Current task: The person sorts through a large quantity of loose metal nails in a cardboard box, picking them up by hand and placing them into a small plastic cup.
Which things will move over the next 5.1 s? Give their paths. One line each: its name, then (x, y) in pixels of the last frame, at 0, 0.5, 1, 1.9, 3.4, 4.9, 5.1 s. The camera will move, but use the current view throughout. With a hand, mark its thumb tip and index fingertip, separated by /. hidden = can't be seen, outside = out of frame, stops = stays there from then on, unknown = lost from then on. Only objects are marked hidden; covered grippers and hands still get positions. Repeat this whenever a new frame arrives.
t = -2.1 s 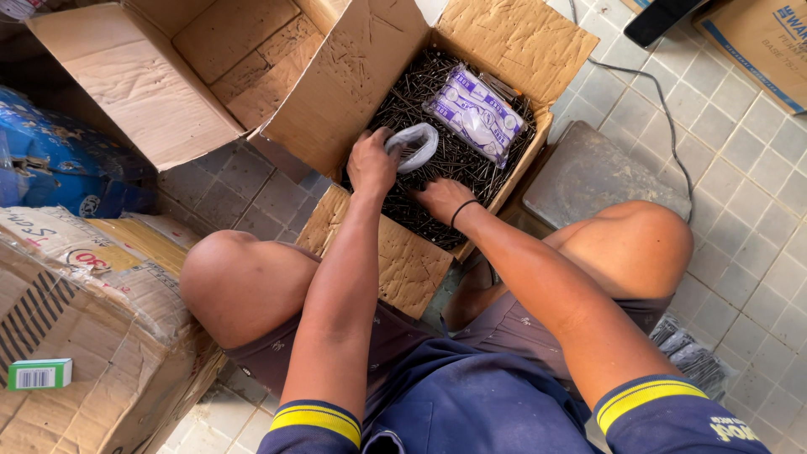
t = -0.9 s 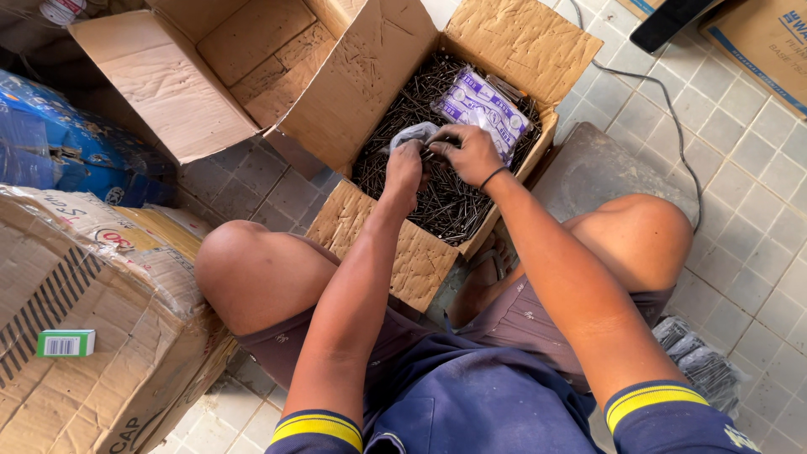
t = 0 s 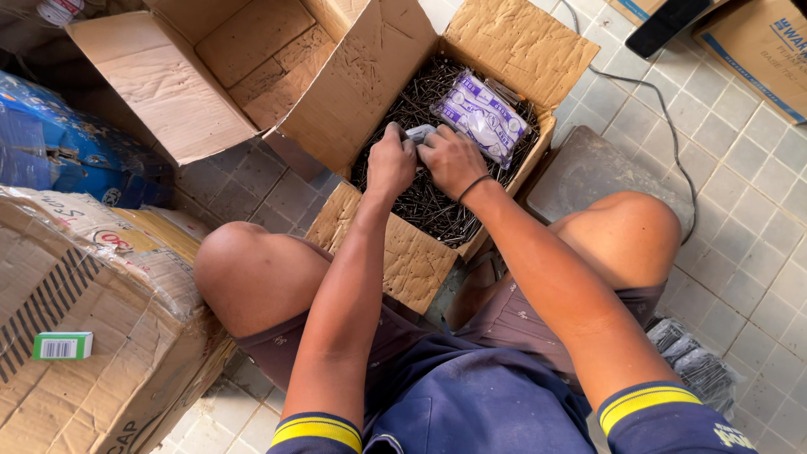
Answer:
small clear plastic bag with rolled rim: (420, 139) (406, 151) (410, 149) (418, 153) (419, 127) (424, 164) (424, 164)
left hand: (410, 146)/(408, 144) (406, 153)/(386, 150) (397, 149)/(393, 149) (406, 152)/(396, 147) (426, 148)/(398, 136) (436, 206)/(441, 200) (434, 209)/(439, 201)
right hand: (420, 153)/(416, 157) (398, 142)/(397, 141) (427, 145)/(423, 152) (436, 165)/(438, 169) (437, 115)/(439, 96) (440, 198)/(435, 200) (443, 199)/(438, 201)

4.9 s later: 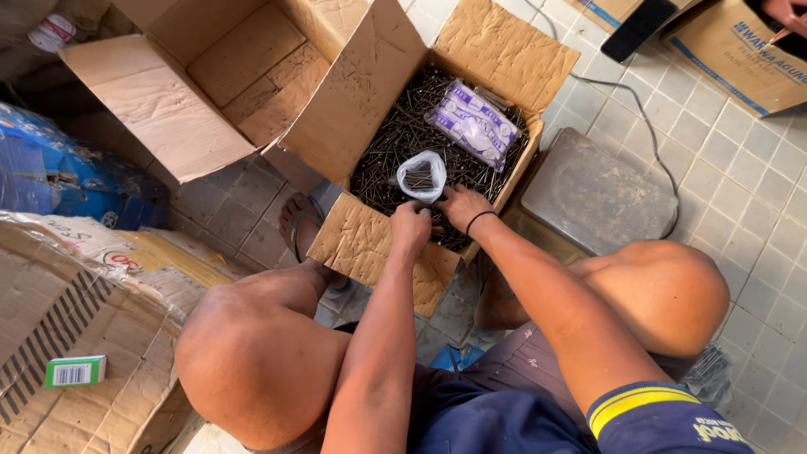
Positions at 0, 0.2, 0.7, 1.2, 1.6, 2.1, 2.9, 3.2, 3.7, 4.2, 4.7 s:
handful of metal nails: hidden hidden (453, 201) (456, 183) (442, 188) (438, 187) (433, 167) (415, 174) (424, 176) (422, 178) (414, 174)
left hand: (437, 217)/(440, 210) (435, 220)/(438, 211) (446, 213)/(447, 206) (447, 161)/(448, 160) (436, 166)/(447, 183) (435, 171)/(439, 186) (431, 163)/(436, 163) (407, 171)/(408, 164) (413, 164)/(416, 160) (425, 171)/(428, 170) (409, 157)/(393, 151)
right hand: (438, 209)/(433, 210) (441, 209)/(436, 212) (457, 201)/(448, 197) (450, 195)/(453, 180) (439, 188)/(440, 175) (431, 189)/(425, 183) (431, 157)/(432, 164) (414, 175)/(417, 177) (419, 165)/(424, 171) (422, 187)/(422, 184) (405, 173)/(404, 171)

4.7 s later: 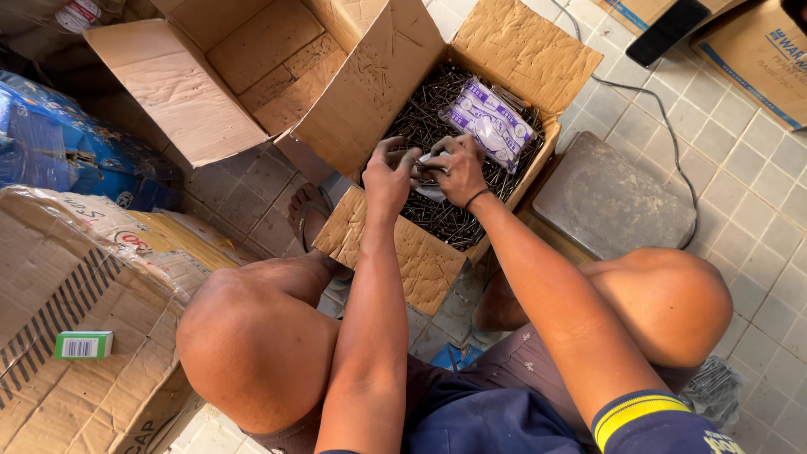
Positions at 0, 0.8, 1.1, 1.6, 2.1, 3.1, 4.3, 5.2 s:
handful of metal nails: hidden hidden hidden hidden hidden (458, 206) (428, 180) (425, 172)
left hand: (420, 153)/(405, 146) (422, 177)/(420, 181) (415, 173)/(411, 175) (420, 160)/(420, 172) (418, 158)/(417, 167) (402, 154)/(406, 160) (408, 142)/(421, 134) (402, 131)/(418, 134)
right hand: (417, 169)/(415, 167) (440, 172)/(440, 176) (459, 162)/(465, 162) (442, 236)/(430, 214) (434, 231)/(426, 209) (456, 207)/(448, 207) (432, 192)/(428, 185) (411, 185)/(410, 182)

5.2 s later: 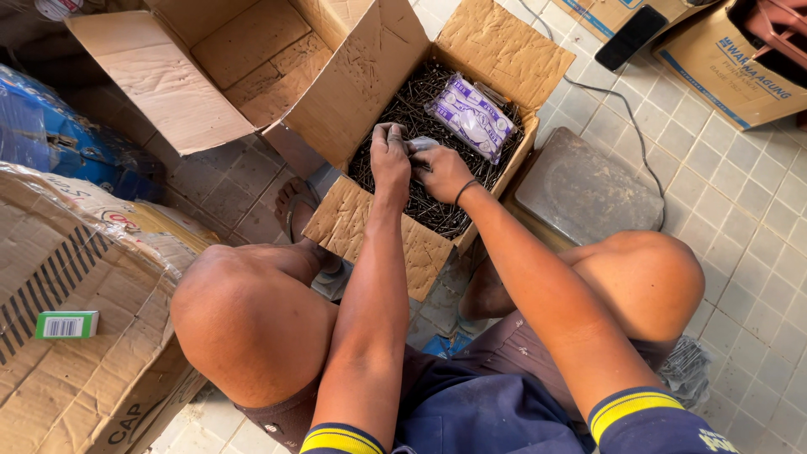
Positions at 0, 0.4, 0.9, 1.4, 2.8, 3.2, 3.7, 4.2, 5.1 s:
handful of metal nails: hidden hidden hidden hidden hidden hidden hidden (431, 207) (441, 140)
left hand: (392, 116)/(407, 120) (384, 122)/(373, 127) (407, 160)/(404, 160) (409, 158)/(402, 159) (435, 149)/(438, 144) (433, 149)/(436, 146) (401, 141)/(411, 139) (397, 136)/(406, 133) (403, 117)/(434, 116)
right hand: (401, 170)/(399, 168) (412, 145)/(419, 137) (420, 165)/(422, 168) (438, 146)/(441, 138) (421, 223)/(421, 199) (417, 224)/(417, 204) (428, 208)/(430, 214) (429, 214)/(428, 210) (452, 130)/(460, 127)

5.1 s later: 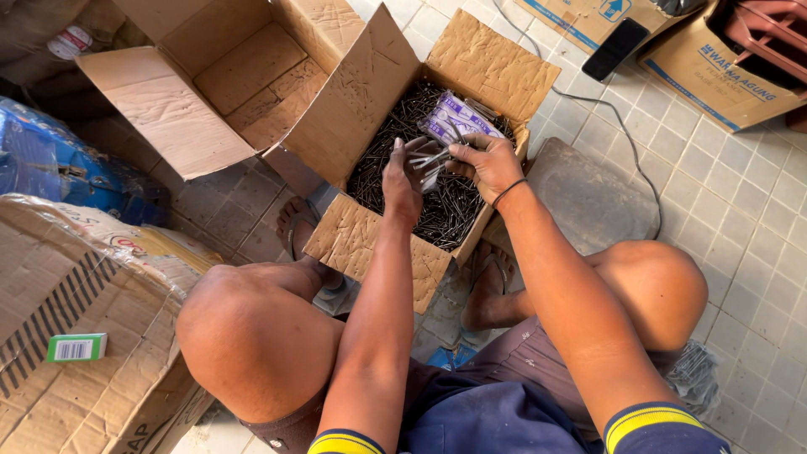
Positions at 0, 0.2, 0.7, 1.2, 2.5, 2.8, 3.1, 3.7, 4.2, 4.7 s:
handful of metal nails: (435, 158) (421, 165) (415, 175) (418, 183) (425, 181) (425, 163) (426, 167) (423, 160) (419, 161) hidden
left hand: (398, 137)/(427, 135) (385, 145)/(419, 125) (386, 146)/(400, 133) (385, 137)/(416, 140) (433, 146)/(445, 149) (436, 149)/(434, 148) (437, 156)/(437, 157) (427, 157)/(423, 152) (410, 143)/(384, 134) (404, 170)/(401, 173)
right hand: (445, 148)/(453, 144) (429, 149)/(436, 146) (408, 187)/(412, 179) (407, 199)/(410, 197) (416, 191)/(420, 196) (425, 173)/(423, 167) (418, 175)/(417, 175) (409, 173)/(410, 168) (411, 165)/(407, 160) (406, 172)/(407, 169)

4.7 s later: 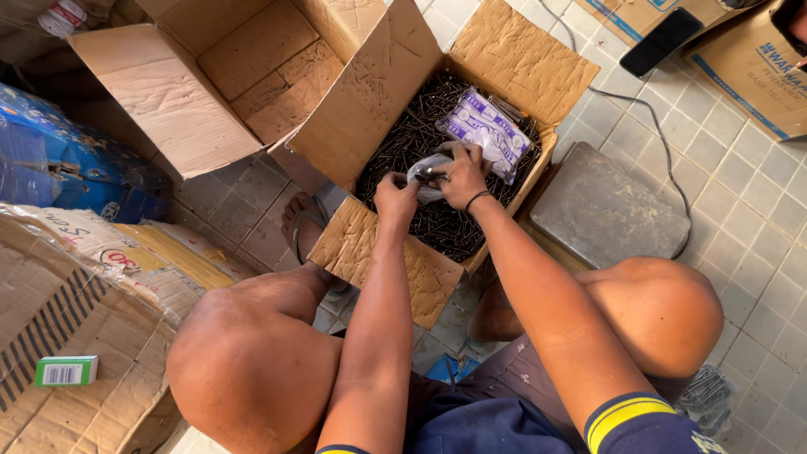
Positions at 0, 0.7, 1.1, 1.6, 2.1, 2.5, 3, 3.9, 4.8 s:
small clear plastic bag with rolled rim: (430, 178) (431, 178) (430, 176) (427, 175) (427, 176) (412, 173) stops
handful of metal nails: hidden hidden hidden hidden hidden hidden (459, 193) (475, 166) (451, 195)
left hand: (417, 177)/(414, 178) (421, 176)/(409, 171) (418, 170)/(394, 172) (378, 154)/(381, 162) (414, 184)/(411, 181) (408, 186)/(400, 189) (395, 162)/(393, 180) (414, 162)/(444, 157) (405, 154)/(427, 165)
right hand: (419, 177)/(421, 173) (433, 176)/(430, 166) (465, 210)/(467, 191) (450, 223)/(453, 189) (454, 195)/(450, 182) (454, 192)/(446, 184) (456, 197)/(457, 188) (478, 163)/(490, 152) (446, 212)/(459, 193)

